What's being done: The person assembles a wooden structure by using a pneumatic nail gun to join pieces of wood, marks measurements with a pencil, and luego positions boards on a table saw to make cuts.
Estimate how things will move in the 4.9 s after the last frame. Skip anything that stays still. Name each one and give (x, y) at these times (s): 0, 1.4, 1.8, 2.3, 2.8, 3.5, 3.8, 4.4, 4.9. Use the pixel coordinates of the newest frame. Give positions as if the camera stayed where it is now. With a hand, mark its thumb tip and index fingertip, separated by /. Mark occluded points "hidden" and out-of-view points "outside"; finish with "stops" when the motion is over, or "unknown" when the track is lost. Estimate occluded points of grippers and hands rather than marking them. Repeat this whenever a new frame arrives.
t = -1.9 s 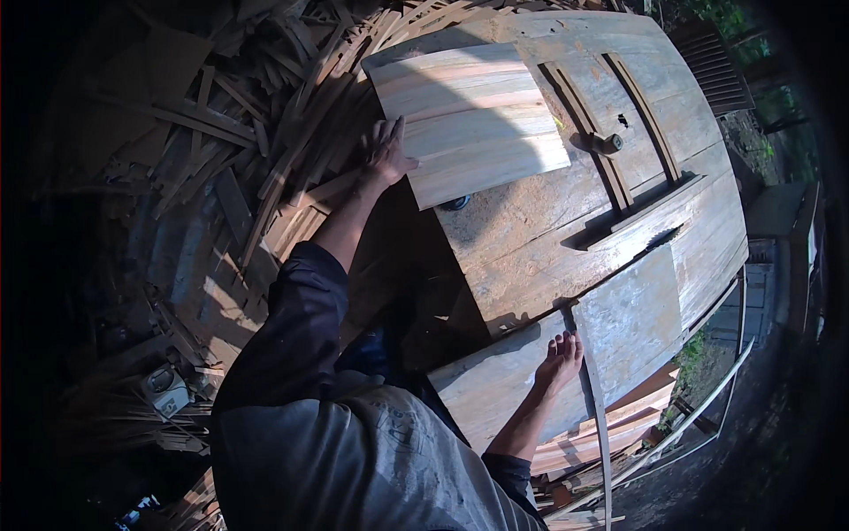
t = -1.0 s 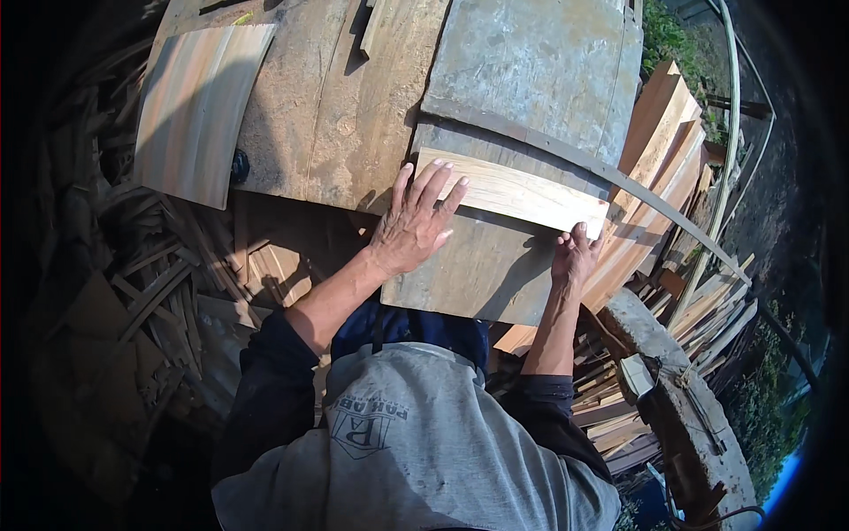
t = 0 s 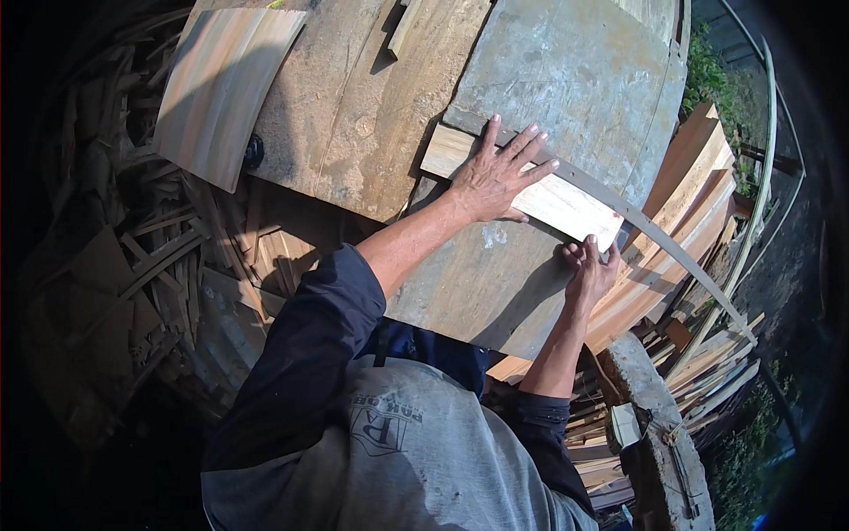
short pale wooden plank: (527, 190) (575, 71) (575, 66) (579, 63) (581, 43) (587, 34) (586, 37) (584, 45) (584, 49)
gray saw sled with long fence: (547, 162) (595, 50) (590, 43) (596, 43) (597, 25) (600, 17) (601, 18) (599, 25) (600, 30)
left hand: (525, 224)/(558, 165) (580, 100)/(597, 45) (581, 98)/(597, 42) (583, 97)/(600, 40) (592, 80)/(605, 25) (598, 68)/(610, 17) unknown
right hand: (600, 239)/(611, 237) (624, 443)/(646, 452) (619, 430)/(639, 440) (628, 400)/(651, 410) (646, 139)/(676, 130) (646, 115)/(668, 110) (650, 111)/(668, 107) (648, 120)/(666, 120) (648, 122)/(668, 119)

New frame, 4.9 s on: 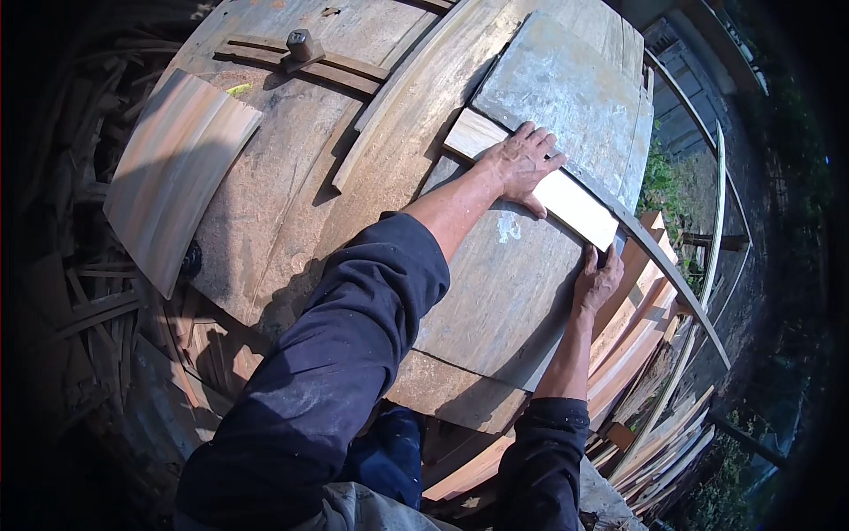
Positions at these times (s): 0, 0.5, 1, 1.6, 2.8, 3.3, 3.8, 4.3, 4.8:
short pale wooden plank: (535, 177) (534, 176) (540, 164) (541, 157) (549, 134) (539, 156) (481, 276) (318, 332) (269, 241)
gray saw sled with long fence: (554, 157) (554, 158) (556, 143) (556, 137) (563, 114) (558, 133) (506, 248) (520, 250) (520, 250)
left hand: (541, 218)/(561, 154) (540, 215)/(562, 153) (543, 203)/(562, 141) (546, 195)/(564, 134) (549, 166)/(568, 110) (538, 185)/(559, 127) (432, 268)/(396, 220) (232, 285)/(237, 274) (154, 272)/(176, 268)
right hand: (591, 249)/(612, 242) (592, 248)/(611, 244) (594, 235)/(612, 230) (596, 229)/(614, 222) (598, 201)/(617, 198) (587, 224)/(612, 218) (543, 332)/(561, 331) (411, 399)/(431, 376) (348, 194)/(350, 172)

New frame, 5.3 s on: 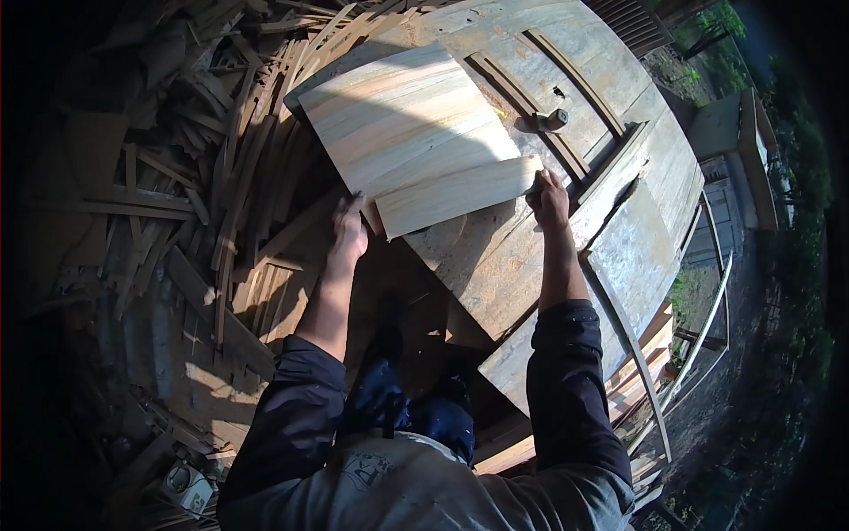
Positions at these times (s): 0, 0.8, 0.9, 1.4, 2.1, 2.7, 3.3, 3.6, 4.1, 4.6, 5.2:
short pale wooden plank: (459, 194) (458, 191) (458, 191) (485, 190) (473, 169) stops
wide striped wooden panel: (406, 129) (406, 129) (405, 127) (393, 82) (555, 366) (569, 350) (564, 355) (578, 356) (568, 351) (656, 425) (596, 404)
left hand: (366, 193)/(363, 189) (372, 219)/(361, 215) (369, 194)/(362, 200) (278, 150)/(293, 136) (486, 346)/(481, 332) (501, 333)/(498, 318) (486, 336)/(483, 321) (511, 345)/(519, 325) (528, 304)/(516, 292) (611, 458)/(614, 441) (541, 379)/(539, 367)
right hand: (547, 171)/(538, 167) (524, 159)/(518, 156) (532, 161)/(523, 155) (538, 243)/(538, 231) (583, 394)/(590, 390) (588, 373)/(601, 375) (587, 383)/(601, 380) (536, 426)/(568, 416) (525, 425)/(557, 415) (645, 463)/(642, 429) (609, 446)/(603, 442)

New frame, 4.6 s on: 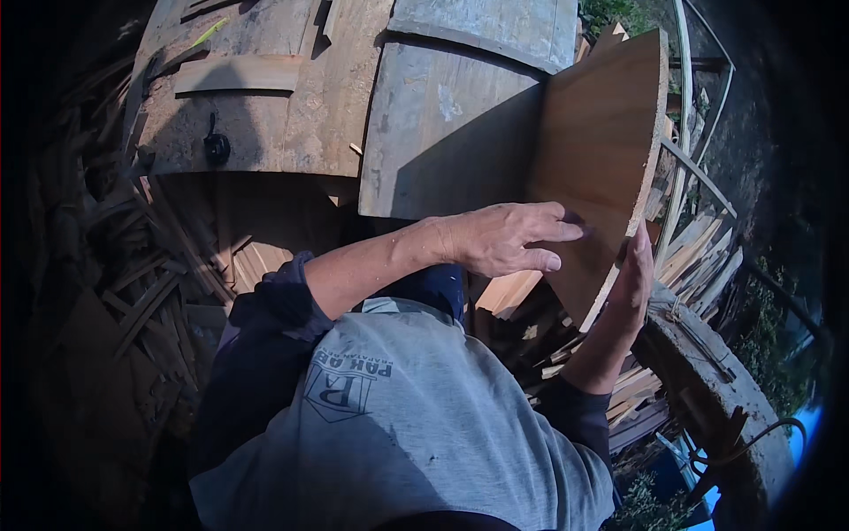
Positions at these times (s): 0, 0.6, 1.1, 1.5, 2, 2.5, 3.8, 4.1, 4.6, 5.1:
wide striped wooden panel: (600, 173) (541, 175) (470, 135) (465, 134) (464, 136) (456, 127) (473, 99) (472, 68) (474, 57) (481, 48)
gray saw sled with long fence: (478, 42) (478, 42) (478, 42) (478, 42) (478, 42) (478, 42) (494, 27) (496, 4) outside outside
left hand: (552, 252)/(560, 220) (442, 181)/(439, 168) (370, 166)/(365, 149) (363, 162)/(355, 147) (359, 178)/(353, 169) (364, 179)/(355, 171) (500, 37)/(491, 21) (511, 12)/(498, 0) outside outside
right hand: (629, 245)/(616, 187) (619, 223)/(611, 219) (549, 169)/(541, 168) (525, 175)/(552, 160) (498, 236)/(524, 201) (498, 236)/(524, 202) (477, 208)/(503, 180) (490, 173)/(519, 150) (500, 153)/(530, 130) (496, 146)/(525, 125)

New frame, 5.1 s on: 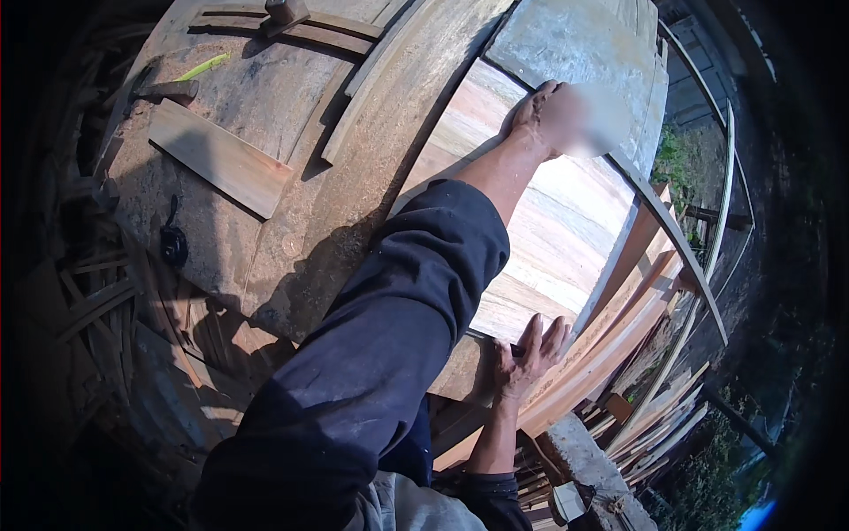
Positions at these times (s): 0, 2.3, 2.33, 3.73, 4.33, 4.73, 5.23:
wide striped wooden panel: (524, 212) (545, 160) (542, 162) (556, 119) (566, 113) (575, 102) (580, 95)
gray saw sled with long fence: (577, 122) (588, 243) (584, 247) (592, 198) (596, 187) (599, 170) (601, 165)
left hand: (587, 134)/(576, 115) (600, 76)/(598, 59) (599, 77)/(598, 60) (608, 50)/(606, 37) (612, 44)/(610, 32) (614, 40)/(612, 28) (617, 34)/(616, 24)
right hand: (497, 338)/(539, 318) (543, 235)/(582, 213) (543, 231)/(582, 210) (553, 169)/(574, 157) (558, 171)/(594, 150) (560, 166)/(595, 145) (567, 151)/(599, 133)

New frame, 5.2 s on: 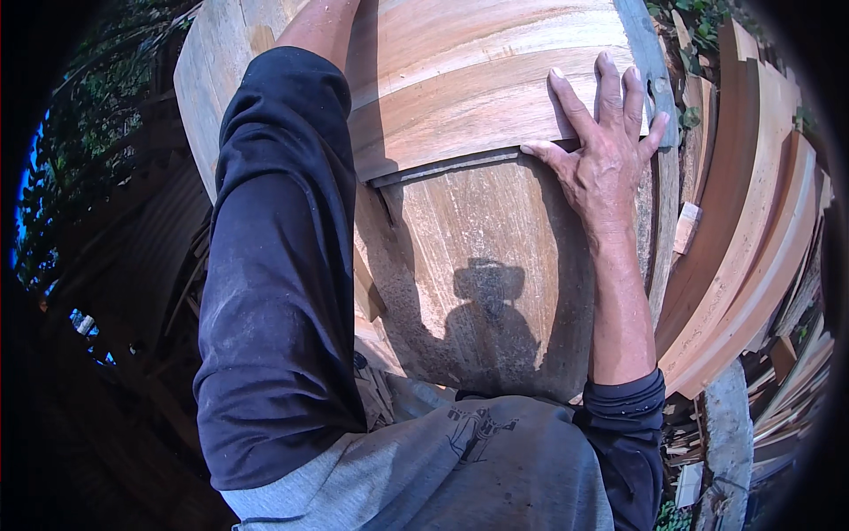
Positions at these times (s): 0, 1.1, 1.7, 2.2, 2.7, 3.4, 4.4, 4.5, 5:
wide striped wooden panel: (484, 46) (518, 235) (525, 325) (529, 316) (498, 464) (541, 311) (536, 306) stops
gray saw sled with long fence: (639, 33) (484, 53) (516, 156) (528, 151) stops
left hand: outside (478, 92)/(453, 63) (503, 240)/(490, 213) (458, 341)/(441, 322) (387, 418)/(376, 411) (444, 301)/(434, 279) (455, 336)/(452, 320) stops
right hand: (531, 150)/(550, 81) (556, 332)/(584, 303) (560, 382)/(577, 364) (598, 382)/(618, 364) (605, 499)/(662, 478) (637, 318)/(655, 295) (588, 365)/(617, 351) stops

